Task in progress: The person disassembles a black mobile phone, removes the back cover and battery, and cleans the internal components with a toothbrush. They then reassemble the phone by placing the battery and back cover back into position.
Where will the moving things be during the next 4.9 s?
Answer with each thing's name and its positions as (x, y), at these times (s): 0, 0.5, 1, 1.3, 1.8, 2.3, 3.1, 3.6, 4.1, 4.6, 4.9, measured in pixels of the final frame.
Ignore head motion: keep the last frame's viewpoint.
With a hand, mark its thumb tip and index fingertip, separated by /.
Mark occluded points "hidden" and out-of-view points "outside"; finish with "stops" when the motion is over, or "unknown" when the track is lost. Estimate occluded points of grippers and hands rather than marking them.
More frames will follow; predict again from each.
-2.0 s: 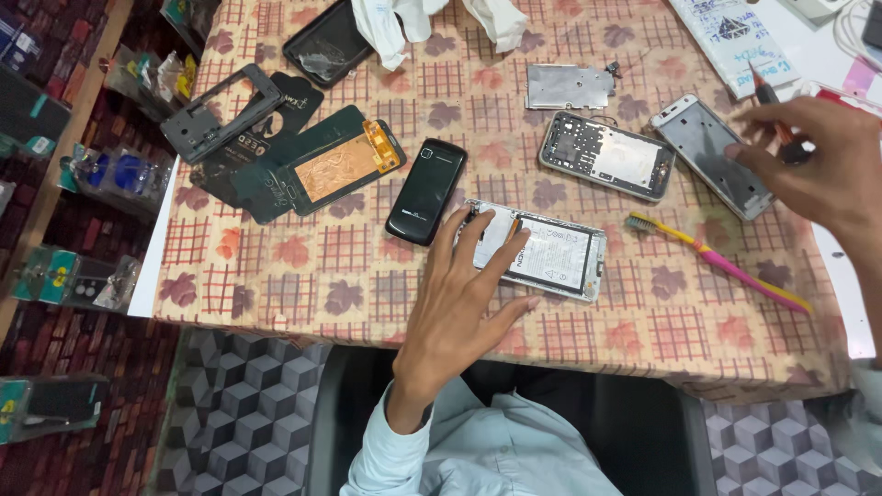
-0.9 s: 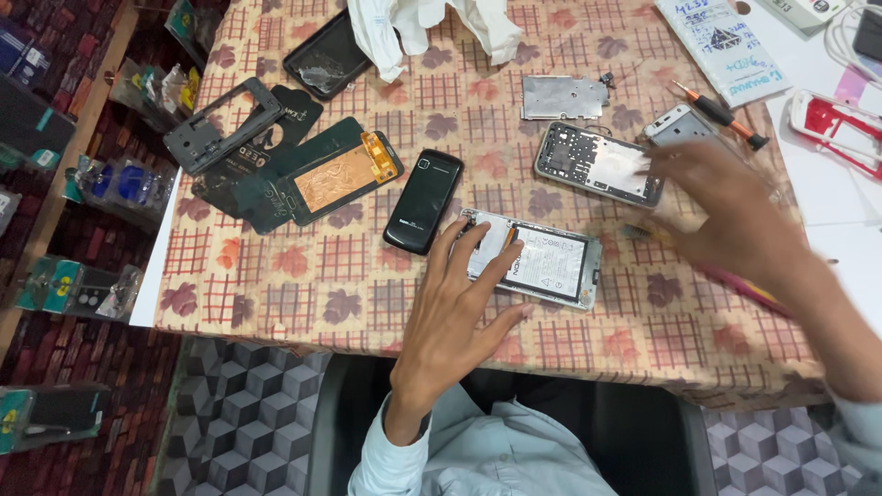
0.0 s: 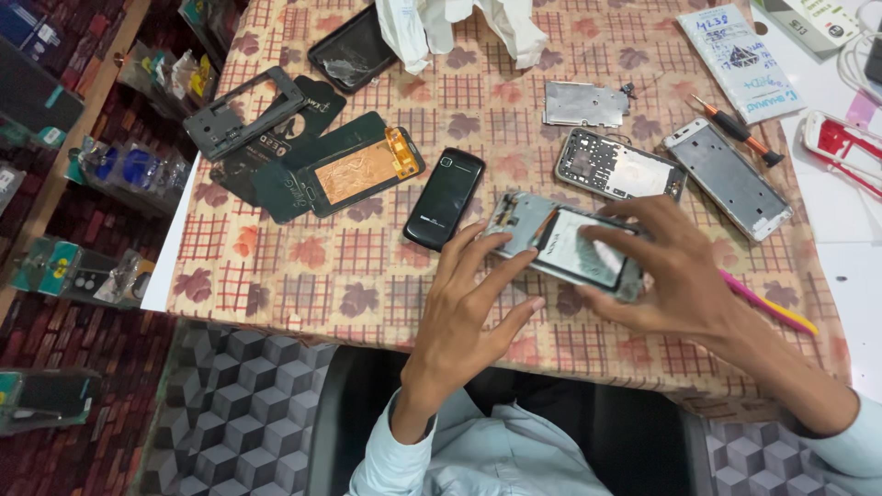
opened silver smartphone with battery: (565, 245) (572, 151) (472, 103) (465, 95) (478, 92) stops
black keypad mobile phone: (444, 198) (444, 198) (444, 198) (444, 198) (445, 206) (536, 250) (575, 266) stops
left hand: (537, 307)/(529, 254) (534, 305)/(522, 248) (535, 303)/(524, 246) (532, 304)/(521, 248) (462, 269)/(425, 203) (516, 284)/(507, 229) (531, 287)/(530, 274) (529, 280)/(524, 277) (542, 287)/(539, 281) (554, 279)/(547, 263) (565, 284)/(577, 220)
right hand: (585, 296)/(586, 233) (578, 204)/(597, 140) (487, 151)/(506, 89) (472, 139)/(491, 82) (477, 227)/(436, 158) (549, 283)/(547, 221) (603, 295)/(587, 238) (603, 298)/(588, 239) (606, 297)/(593, 238) (602, 283)/(602, 241) (604, 270)/(593, 238)

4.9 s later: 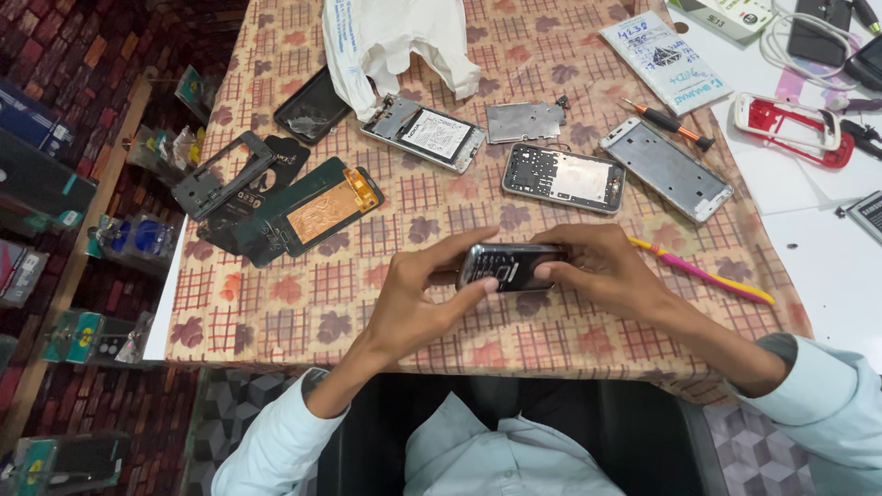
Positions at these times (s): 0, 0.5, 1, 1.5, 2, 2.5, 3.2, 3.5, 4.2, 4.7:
black keypad mobile phone: (513, 267) (534, 239) (533, 244) (536, 247) (522, 259) (523, 266) (526, 270) (520, 273) (525, 264) (535, 274)
left hand: (489, 287)/(491, 229) (517, 270)/(505, 197) (518, 253)/(513, 188) (517, 249)/(508, 206) (544, 273)/(506, 218) (544, 276)/(510, 227) (539, 270)/(507, 235) (531, 276)/(506, 246) (519, 294)/(551, 298) (498, 284)/(503, 247)
right hand: (540, 272)/(528, 244) (525, 284)/(519, 206) (518, 283)/(514, 205) (518, 278)/(506, 248) (520, 298)/(503, 279) (522, 300)/(505, 281) (549, 251)/(517, 246) (537, 259)/(506, 266) (530, 263)/(505, 286) (565, 274)/(514, 248)

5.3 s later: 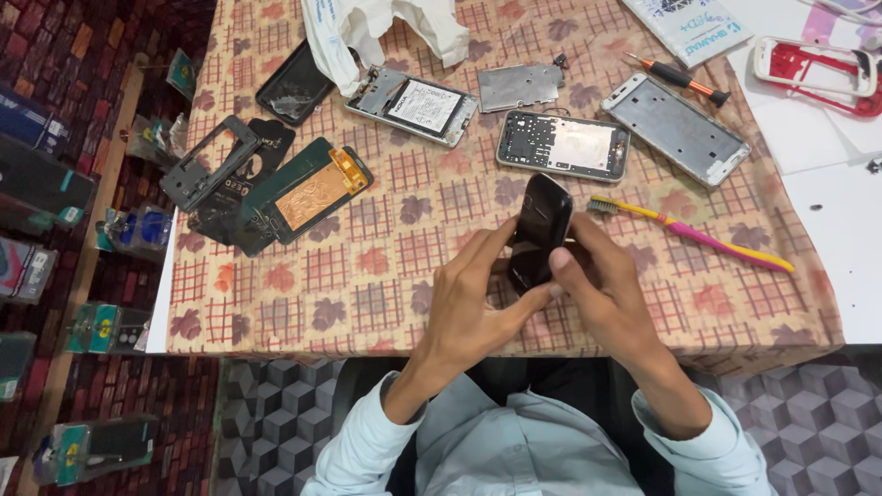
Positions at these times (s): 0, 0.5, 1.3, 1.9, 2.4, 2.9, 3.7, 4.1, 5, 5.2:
black keypad mobile phone: (540, 231) (536, 241) (533, 241) (501, 228) (508, 234) (510, 236) (505, 237) (503, 240) (492, 245) (500, 254)
left hand: (555, 292)/(520, 216) (537, 289)/(513, 204) (549, 293)/(510, 197) (504, 259)/(476, 201) (512, 260)/(490, 206) (524, 263)/(493, 199) (526, 271)/(483, 205) (526, 273)/(484, 211) (512, 268)/(475, 206) (510, 273)/(480, 212)
right hand: (554, 256)/(543, 226) (552, 242)/(549, 194) (555, 240)/(534, 203) (524, 275)/(528, 223) (531, 269)/(530, 221) (533, 272)/(526, 240) (540, 288)/(530, 252) (535, 295)/(531, 253) (541, 304)/(529, 264) (544, 302)/(530, 270)

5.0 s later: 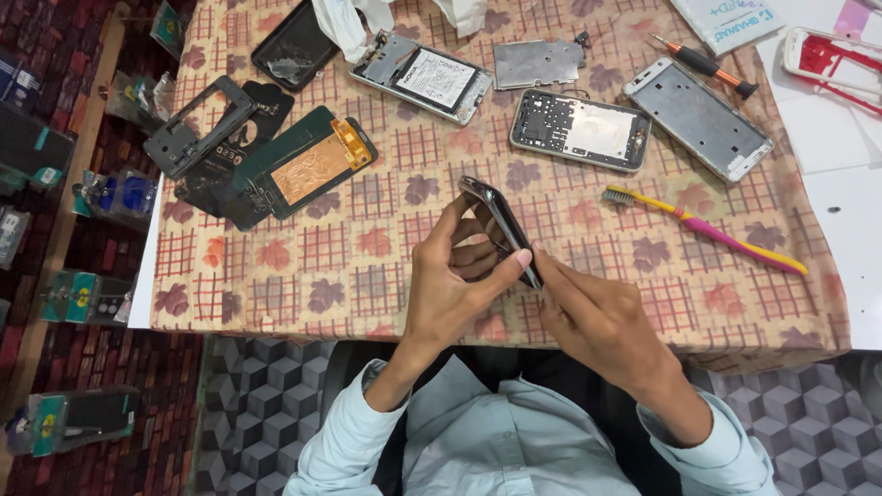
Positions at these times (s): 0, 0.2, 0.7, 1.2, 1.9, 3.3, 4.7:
black keypad mobile phone: (502, 230) (510, 240) (498, 235) (508, 245) (544, 259) (533, 257) (538, 271)
left hand: (523, 255)/(486, 187) (521, 260)/(491, 194) (492, 242)/(468, 179) (509, 256)/(477, 181) (546, 290)/(535, 242) (498, 275)/(494, 242) (508, 288)/(516, 257)
right hand: (549, 294)/(540, 251) (553, 291)/(542, 258) (523, 311)/(517, 267) (517, 315)/(528, 263) (620, 238)/(597, 212) (551, 270)/(587, 233) (548, 286)/(547, 251)

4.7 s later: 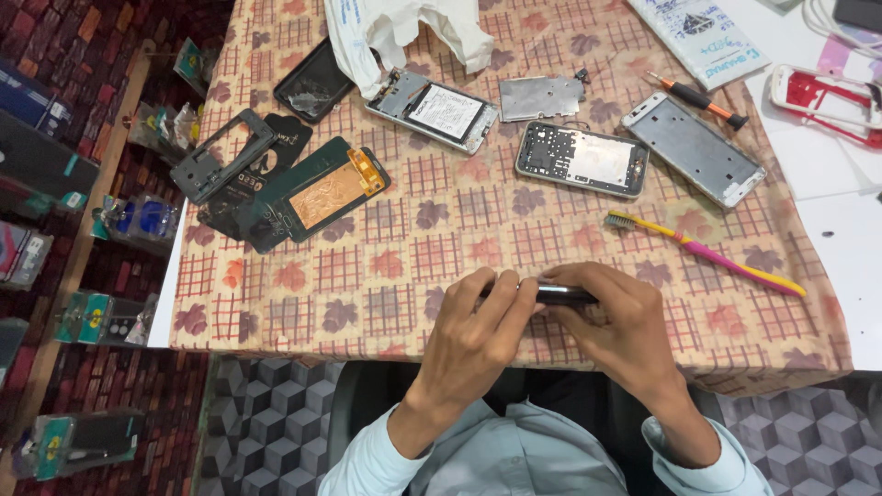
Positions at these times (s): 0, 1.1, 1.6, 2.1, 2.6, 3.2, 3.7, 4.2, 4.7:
black keypad mobile phone: (546, 293) (521, 293) (521, 294) (524, 288) (536, 292) (543, 287) (544, 290) (541, 286) (546, 274)
left hand: (517, 309)/(525, 279) (490, 295)/(476, 280) (493, 303)/(474, 285) (496, 294)/(467, 280) (508, 291)/(473, 275) (566, 273)/(509, 238) (573, 262)/(529, 235) (573, 271)/(545, 244) (577, 267)/(528, 246)
right hand: (556, 308)/(554, 275) (540, 311)/(534, 282) (545, 314)/(534, 284) (540, 313)/(534, 279) (540, 316)/(544, 283) (546, 314)/(545, 267) (579, 282)/(539, 253) (581, 301)/(553, 271) (583, 295)/(545, 263)

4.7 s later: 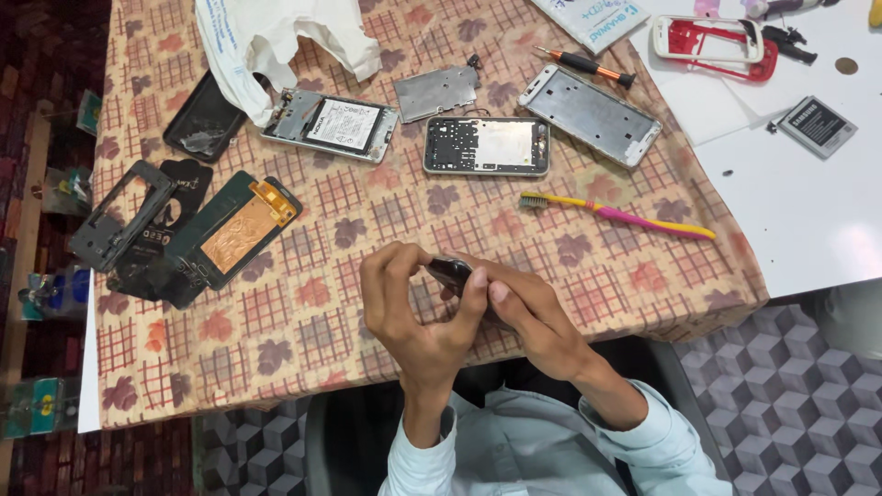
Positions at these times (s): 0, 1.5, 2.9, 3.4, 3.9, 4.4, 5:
black keypad mobile phone: (456, 276) (457, 287) (445, 300) (439, 304) (450, 295) (454, 295) (458, 296)
left hand: (479, 265)/(428, 253) (489, 284)/(419, 274) (449, 312)/(428, 264) (442, 310)/(423, 263) (419, 315)/(425, 265) (430, 317)/(418, 246) (443, 329)/(429, 249)
right hand: (497, 288)/(460, 261) (496, 288)/(460, 261) (473, 313)/(451, 272) (468, 318)/(448, 276) (452, 326)/(437, 280) stops

